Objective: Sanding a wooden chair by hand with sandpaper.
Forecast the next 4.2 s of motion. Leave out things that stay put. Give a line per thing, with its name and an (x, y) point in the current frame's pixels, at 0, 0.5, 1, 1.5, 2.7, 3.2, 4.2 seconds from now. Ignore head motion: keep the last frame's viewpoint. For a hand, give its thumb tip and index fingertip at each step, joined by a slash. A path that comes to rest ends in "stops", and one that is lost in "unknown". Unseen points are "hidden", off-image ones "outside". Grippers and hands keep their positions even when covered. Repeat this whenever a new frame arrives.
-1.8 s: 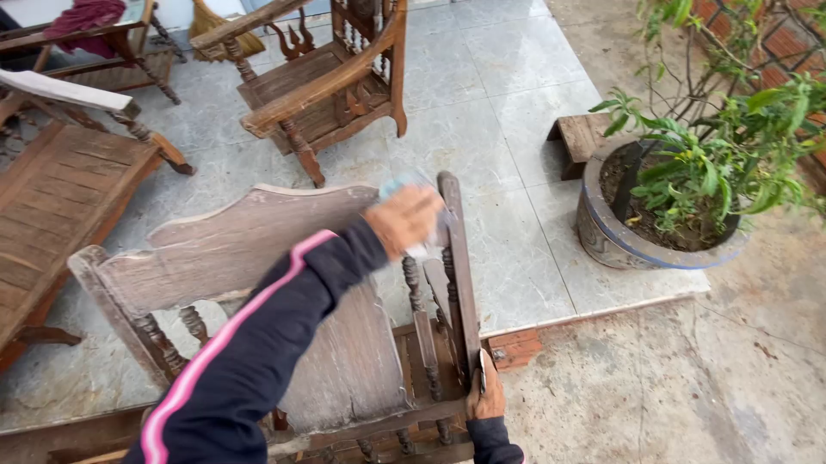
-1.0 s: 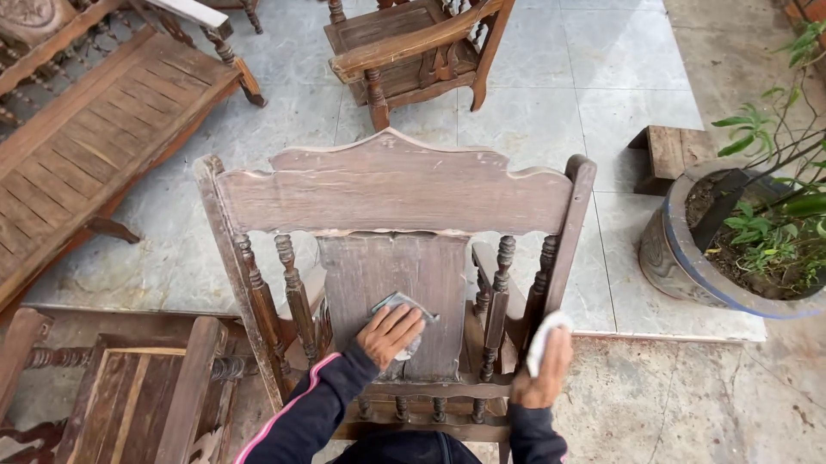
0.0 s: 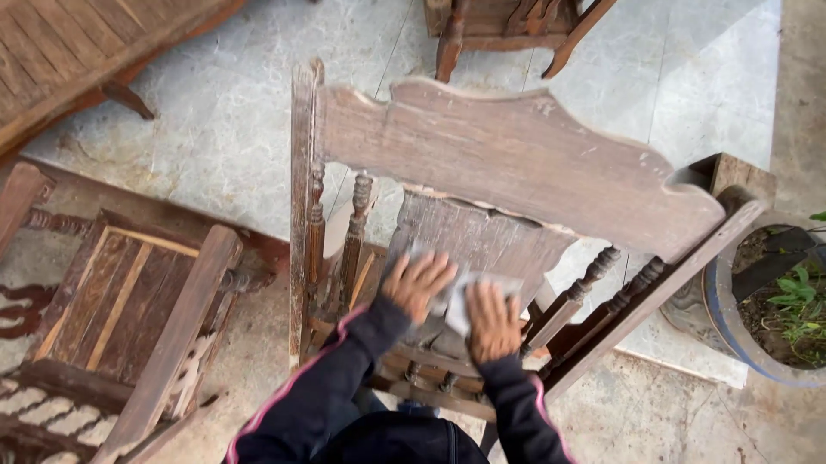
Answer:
gray sandpaper with blue backing: (431, 276) (411, 330) (401, 313) (409, 322) (392, 327) stops
white folded sandpaper: (480, 302) (458, 357) (468, 321) (526, 269) (470, 387) (457, 382) (452, 387)
left hand: (448, 300)/(452, 265) (429, 341)/(423, 315) (424, 322)/(412, 297) (422, 340)/(412, 316) (397, 341)/(403, 324) (394, 339)/(404, 323) (392, 337)/(407, 319)
right hand: (487, 320)/(471, 286) (468, 362)/(448, 336) (464, 333)/(459, 311) (501, 300)/(501, 270) (471, 400)/(449, 380) (463, 403)/(443, 378) (459, 400)/(438, 379)

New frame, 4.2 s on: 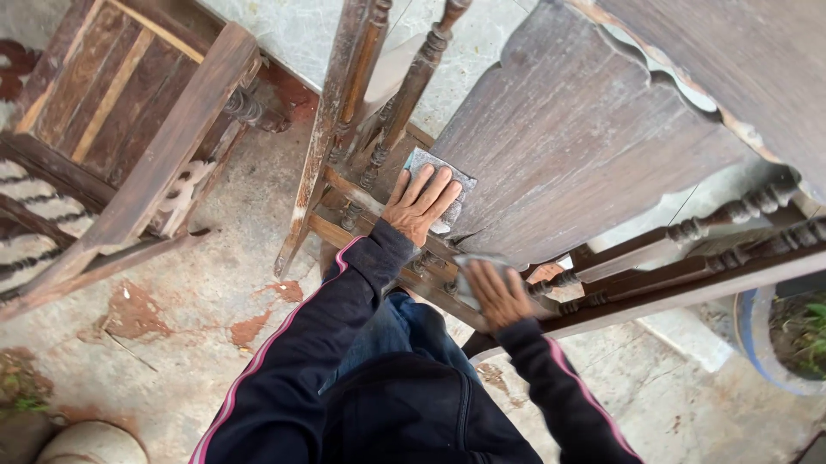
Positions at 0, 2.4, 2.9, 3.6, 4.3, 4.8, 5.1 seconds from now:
gray sandpaper with blue backing: (436, 188) hidden hidden outside outside outside outside
white folded sandpaper: (480, 278) (550, 307) (524, 289) (530, 231) (559, 190) (508, 257) (559, 207)
right hand: (483, 294)/(467, 266) (524, 285)/(553, 304) (504, 269)/(527, 284) (505, 224)/(547, 220) (530, 207)/(565, 178) (487, 259)/(515, 240) (529, 220)/(558, 189)

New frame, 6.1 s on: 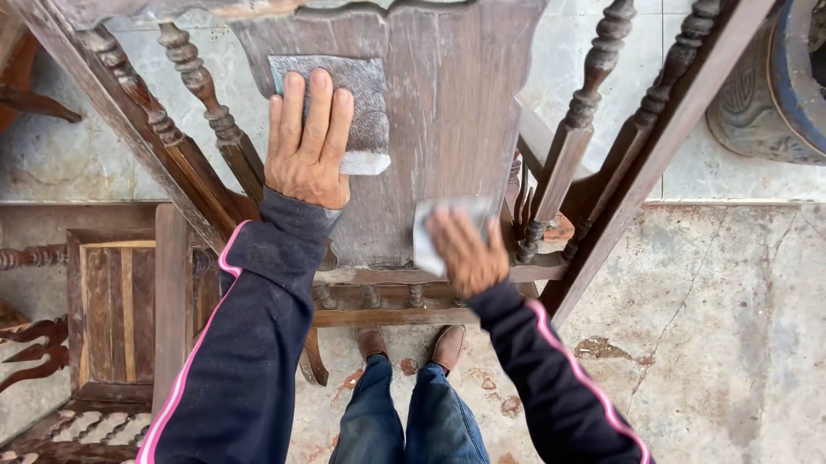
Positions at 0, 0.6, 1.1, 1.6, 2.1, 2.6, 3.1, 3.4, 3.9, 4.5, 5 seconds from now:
gray sandpaper with blue backing: (333, 113) (327, 112) (330, 125) (365, 241) (388, 93) (345, 122) (356, 185) (345, 198) (328, 79) (402, 59) (447, 10)
white folded sandpaper: (450, 233) (487, 247) (470, 259) (454, 219) (665, 250) (603, 233) (603, 237) (606, 236) (605, 235) (599, 233) (600, 216)
left hand: (327, 136)/(343, 94) (331, 134)/(334, 89) (331, 152)/(333, 104) (360, 244)/(363, 216) (413, 136)/(393, 81) (393, 160)/(347, 111) (390, 189)/(346, 158) (374, 201)/(338, 173) (375, 118)/(325, 68) (427, 119)/(420, 49) (445, 91)/(464, 9)
right hand: (445, 250)/(433, 219) (476, 264)/(468, 230) (474, 267)/(453, 241) (459, 236)/(436, 203) (623, 258)/(652, 236) (587, 233)/(614, 212) (588, 234)/(613, 216) (590, 234)/(615, 218) (589, 237)/(614, 217) (588, 234)/(614, 214) (589, 239)/(616, 223)

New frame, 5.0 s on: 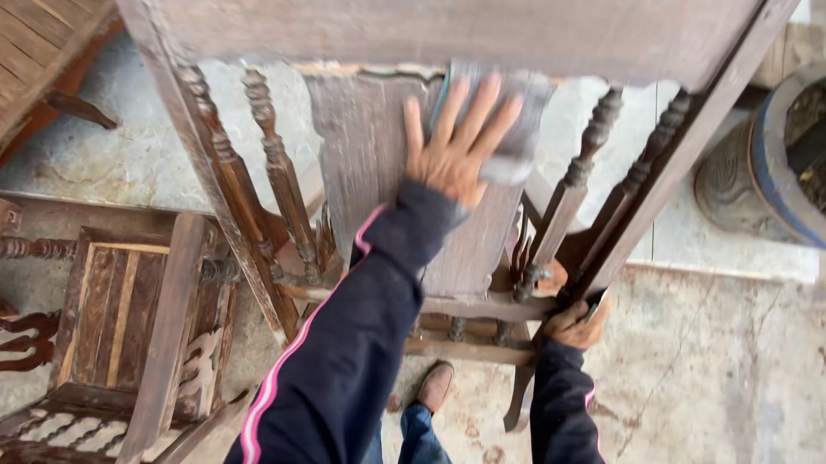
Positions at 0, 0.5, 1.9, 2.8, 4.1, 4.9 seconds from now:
gray sandpaper with blue backing: (493, 121) (462, 295) (345, 149) (420, 277) (533, 298) (559, 142)
white folded sandpaper: (596, 305) (601, 314) (594, 327) (589, 318) (588, 328) (598, 338)
left hand: (479, 178)/(508, 125) (447, 286)/(480, 277) (379, 183)/(338, 142) (418, 285)/(427, 251) (515, 298)/(550, 276) (529, 165)/(569, 125)
right hand: (586, 325)/(610, 315) (580, 335)/(603, 327) (582, 321)/(602, 313) (579, 314)/(600, 302) (578, 320)/(601, 305) (602, 349)/(596, 341)

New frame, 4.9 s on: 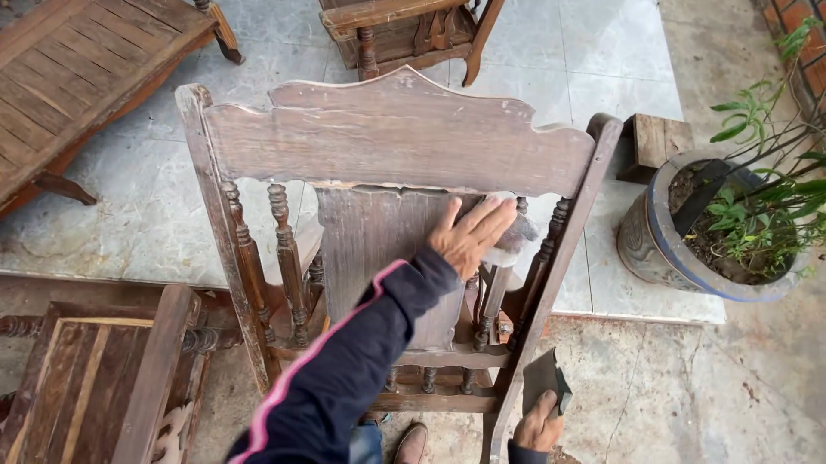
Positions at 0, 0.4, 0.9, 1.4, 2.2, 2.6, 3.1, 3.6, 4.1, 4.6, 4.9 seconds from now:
gray sandpaper with blue backing: (505, 229) (422, 342) (431, 312) (441, 292) (391, 313) (385, 312) (362, 275) (364, 265) (291, 278) (292, 318) (296, 270)
white folded sandpaper: (545, 383) (535, 367) (574, 359) (552, 335) (457, 246) (442, 266) (446, 282) (448, 284) (442, 288) (446, 292) (449, 293)
left hand: (485, 244)/(510, 219) (408, 334)/(435, 313) (433, 317)/(448, 286) (439, 307)/(449, 274) (381, 308)/(387, 285) (397, 317)/(388, 279) (371, 293)/(349, 254) (369, 281)/(358, 243) (286, 284)/(272, 258) (318, 321)/(295, 299) (315, 288)/(296, 263)
right hand: (548, 391)/(544, 386) (540, 381)/(538, 375) (578, 373)/(580, 361) (556, 352)/(554, 345) (458, 268)/(460, 236) (449, 287)/(439, 252) (442, 308)/(429, 272) (440, 311)/(431, 275) (430, 318)/(428, 282) stops

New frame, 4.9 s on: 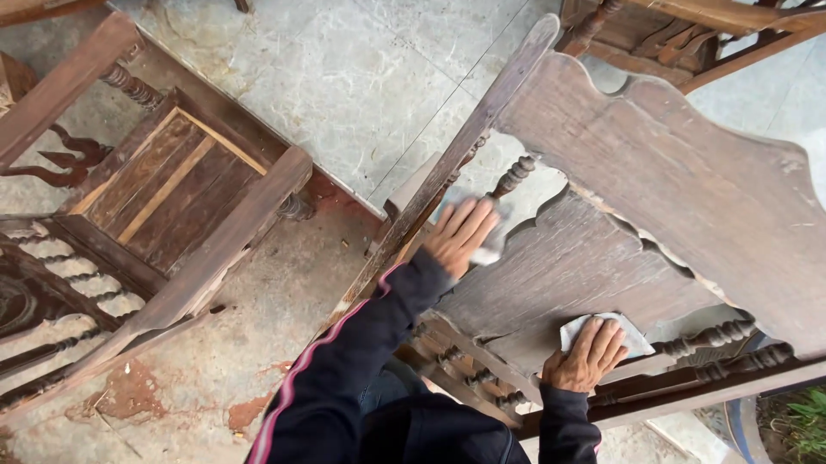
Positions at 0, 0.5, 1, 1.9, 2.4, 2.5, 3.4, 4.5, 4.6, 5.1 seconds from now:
gray sandpaper with blue backing: (475, 227) (473, 237) (459, 246) (414, 278) (476, 226) (441, 253) (481, 237) (499, 289) (560, 259) (482, 302)
white folded sandpaper: (605, 338) (606, 336) (602, 333) (602, 333) (607, 335) (602, 331) (612, 336) (616, 337) (618, 338) (622, 340)
left hand: (478, 252)/(484, 223) (460, 248)/(483, 229) (446, 254)/(472, 237) (411, 286)/(430, 270) (466, 245)/(485, 224) (445, 260)/(460, 243) (466, 248)/(489, 231) (497, 294)/(509, 275) (547, 276)/(567, 250) (469, 310)/(494, 295)
right hand: (566, 347)/(595, 320) (565, 344)/(598, 320) (566, 345)/(594, 318) (561, 343)/(595, 317) (562, 340)/(600, 318) (562, 342)/(598, 316) (568, 344)/(605, 319) (581, 348)/(605, 323) (583, 348)/(607, 323) (592, 356)/(619, 331)

